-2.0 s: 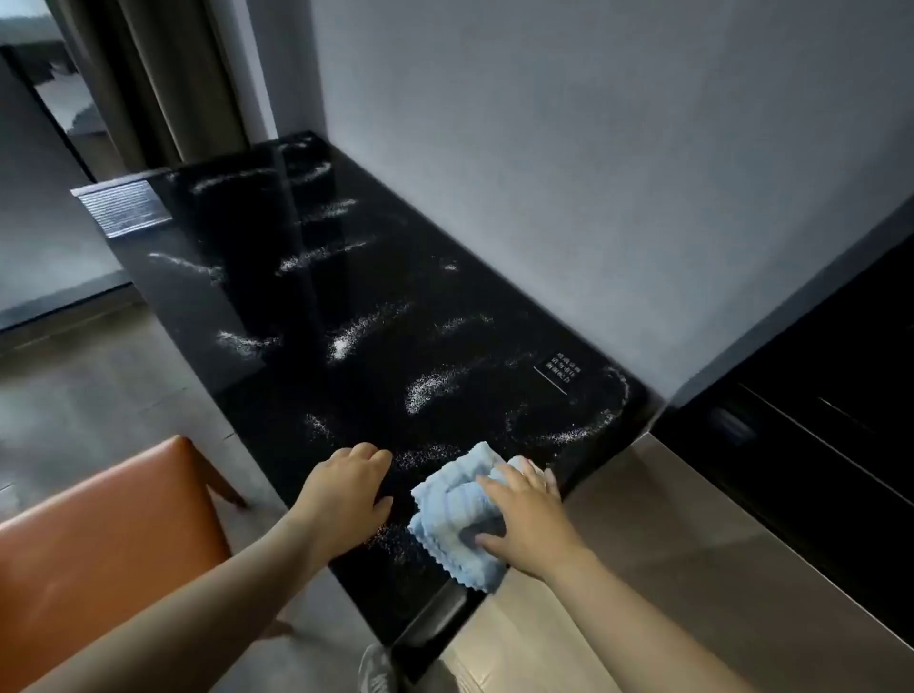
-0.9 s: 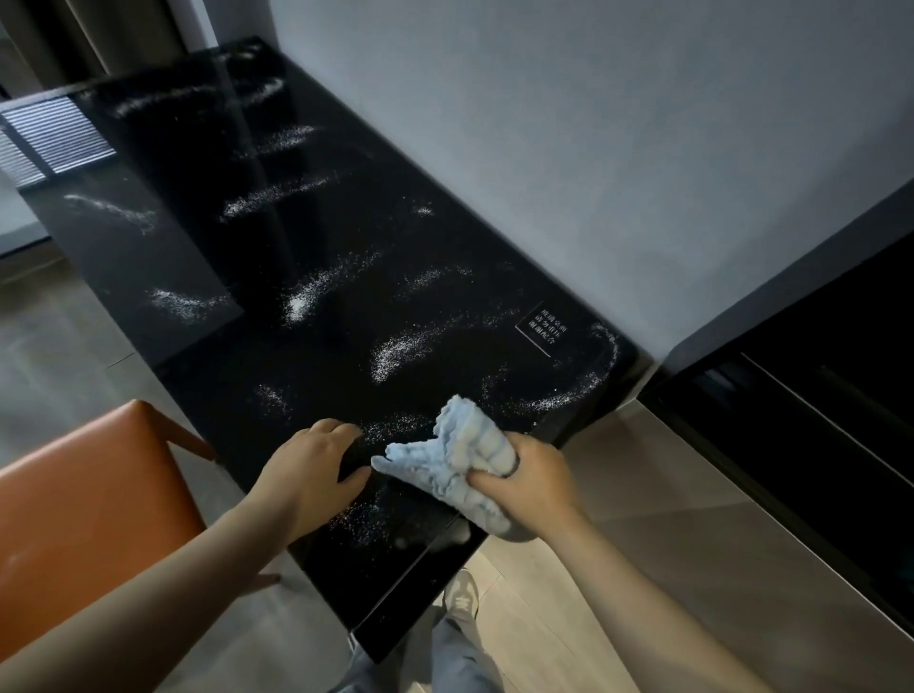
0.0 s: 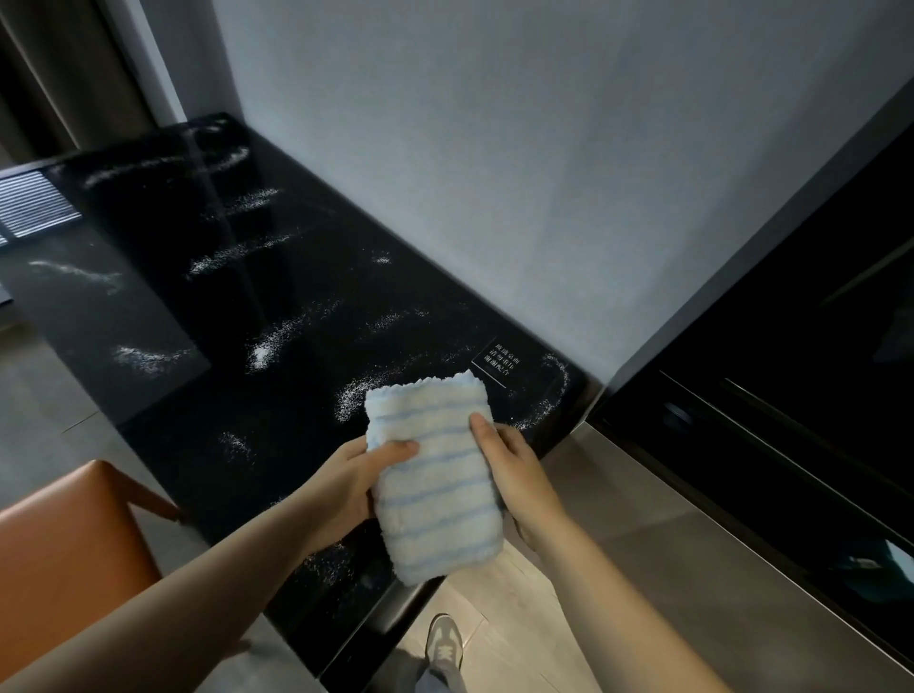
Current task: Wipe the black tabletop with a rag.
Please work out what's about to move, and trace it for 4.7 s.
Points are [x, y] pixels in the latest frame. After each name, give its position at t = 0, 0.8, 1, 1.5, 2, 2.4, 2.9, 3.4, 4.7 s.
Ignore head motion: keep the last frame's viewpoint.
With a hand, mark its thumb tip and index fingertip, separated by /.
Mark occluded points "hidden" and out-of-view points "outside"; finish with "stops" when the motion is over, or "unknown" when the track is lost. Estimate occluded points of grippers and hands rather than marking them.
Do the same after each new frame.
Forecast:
light blue striped rag: [433, 476] [516, 447] [570, 406] [579, 366] [562, 380] [554, 386] [548, 400] [531, 420] [476, 496]
left hand: [423, 450]/[425, 443] [398, 443]/[391, 437] [413, 425]/[405, 416] [439, 397]/[428, 382] [442, 399]/[432, 382] [443, 415]/[437, 385] [437, 422]/[435, 384] [437, 452]/[434, 406] [363, 556]/[353, 493]
right hand: [468, 415]/[465, 428] [534, 435]/[543, 398] [578, 392]/[596, 359] [580, 353]/[595, 318] [575, 363]/[587, 340] [561, 367]/[570, 349] [551, 385]/[562, 363] [536, 409]/[546, 388] [475, 479]/[491, 448]

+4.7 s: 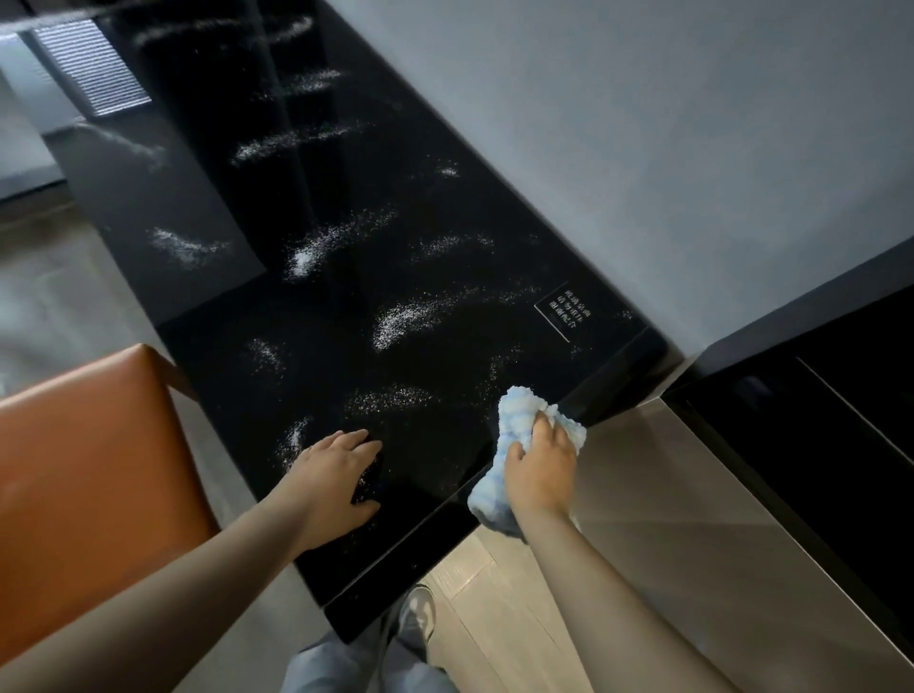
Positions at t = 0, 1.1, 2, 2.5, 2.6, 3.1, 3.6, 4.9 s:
light blue striped rag: [517, 457] [378, 588] [304, 678] [442, 578] [476, 535] [616, 362] [634, 327] [603, 357]
left hand: [383, 498]/[382, 429] [255, 594]/[272, 499] [225, 604]/[247, 509] [277, 552]/[297, 461] [305, 531]/[319, 442] [444, 417]/[441, 352] [471, 398]/[464, 333] [458, 418]/[462, 338]
right hand: [519, 438]/[542, 407] [375, 566]/[407, 518] [310, 645]/[320, 593] [455, 547]/[472, 493] [491, 508]/[504, 460] [628, 337]/[633, 309] [648, 306]/[652, 279] [586, 330]/[597, 319]

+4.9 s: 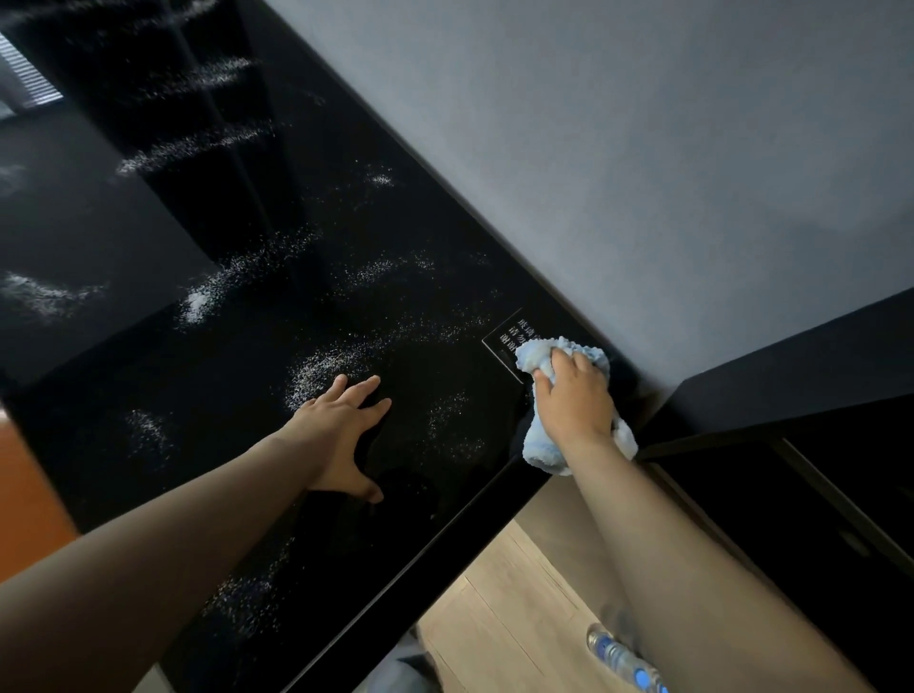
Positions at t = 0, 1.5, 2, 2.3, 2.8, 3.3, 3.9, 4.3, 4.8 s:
light blue striped rag: [561, 402] [358, 609] outside outside outside [490, 500] [571, 367] [560, 355] [549, 339]
left hand: [384, 498]/[393, 390] [127, 683]/[144, 543] outside/[50, 625] outside outside/[5, 615] [223, 548]/[233, 451] [343, 467]/[345, 397] [345, 498]/[350, 401] [354, 494]/[353, 400]
right hand: [540, 371]/[554, 355] [326, 584]/[344, 535] outside/[219, 648] outside [225, 646]/[229, 603] [486, 438]/[473, 445] [583, 321]/[572, 315] [574, 309]/[566, 306] [534, 300]/[531, 283]

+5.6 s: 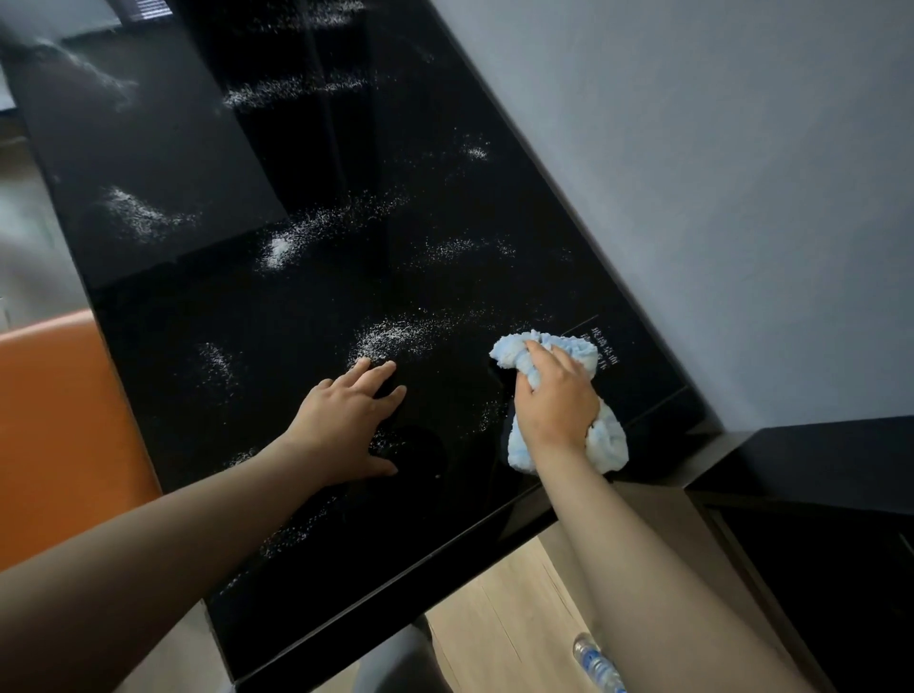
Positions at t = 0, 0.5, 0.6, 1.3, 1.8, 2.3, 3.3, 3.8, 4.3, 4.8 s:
light blue striped rag: [554, 399] [495, 441] [482, 449] [384, 518] [307, 568] [183, 659] [527, 470] [646, 336] [620, 323] [587, 339]
left hand: [401, 468]/[410, 378] [318, 482]/[327, 399] [297, 490]/[306, 404] [157, 579]/[165, 465] [73, 625]/[89, 504] outside/[17, 546] [260, 464]/[280, 390] [423, 382]/[412, 291] [420, 407]/[408, 296] [417, 407]/[408, 296]
right hand: [527, 371]/[529, 346] [466, 411]/[470, 382] [453, 419]/[458, 389] [337, 471]/[363, 451] [261, 525]/[283, 493] [141, 607]/[161, 566] [515, 395]/[515, 375] [648, 283]/[642, 278] [615, 279]/[616, 267] [568, 301]/[567, 291]

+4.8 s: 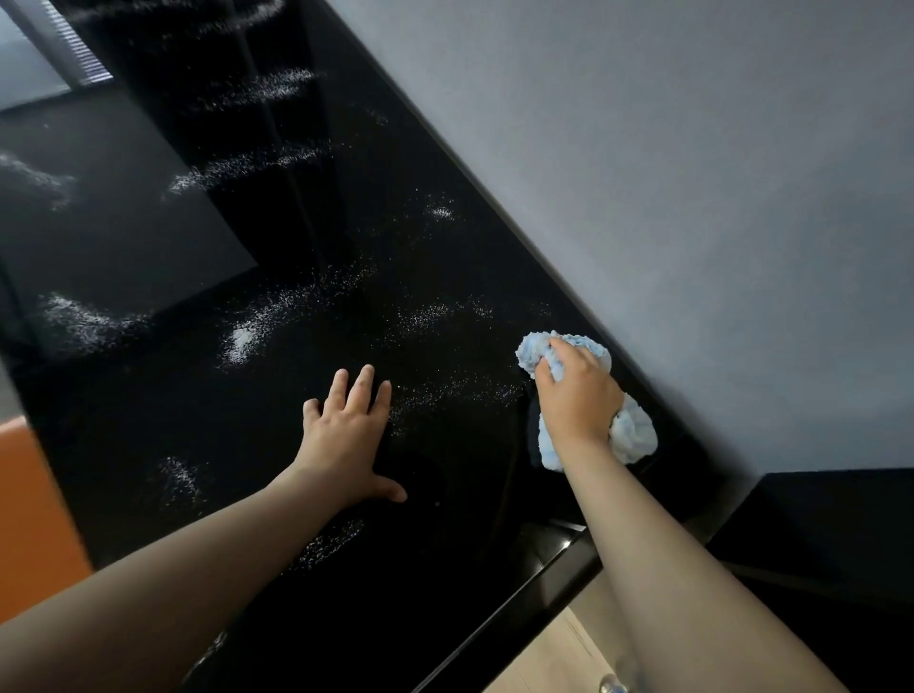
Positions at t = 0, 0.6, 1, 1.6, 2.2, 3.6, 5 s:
light blue striped rag: [577, 399] [520, 446] [477, 480] [414, 540] [380, 575] outside outside
left hand: [407, 498]/[385, 375] [376, 494]/[370, 381] [287, 519]/[299, 414] [254, 535]/[268, 425] [254, 536]/[270, 426] [130, 595]/[162, 479] [129, 597]/[162, 478]
right hand: [552, 361]/[550, 349] [488, 407]/[495, 381] [444, 440]/[453, 410] [380, 492]/[393, 461] [346, 523]/[357, 488] [189, 664]/[202, 631] outside/[184, 674]

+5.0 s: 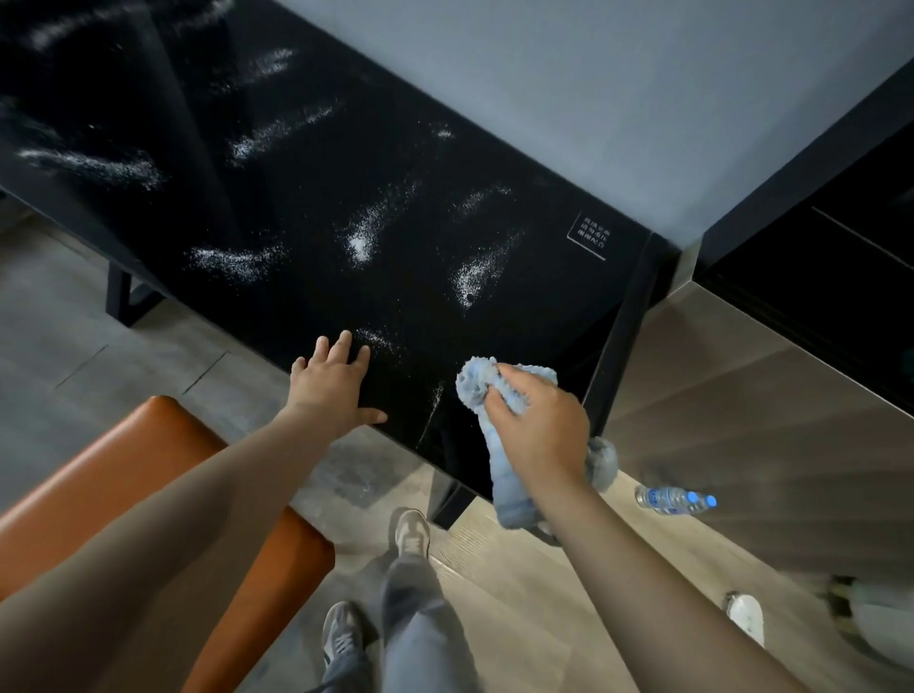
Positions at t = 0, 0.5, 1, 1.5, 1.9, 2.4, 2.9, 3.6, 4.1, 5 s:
light blue striped rag: [520, 440] [562, 302] [580, 219] [585, 186] [574, 192] [567, 205] [557, 221] [534, 260] [514, 296] [479, 372]
left hand: [389, 414]/[367, 340] [419, 327]/[397, 290] [458, 271]/[436, 221] [455, 264]/[439, 214] [455, 263]/[439, 214] [457, 262]/[439, 214] [457, 262]/[440, 213] [419, 297]/[403, 249] [369, 346]/[342, 285] [364, 356]/[341, 292]
right hand: [498, 390]/[496, 371] [542, 260]/[536, 260] [570, 182]/[566, 173] [575, 153]/[573, 145] [559, 160]/[558, 162] [545, 175]/[542, 169] [533, 193]/[531, 185] [506, 234]/[503, 223] [484, 269]/[483, 256] [445, 340]/[445, 323]

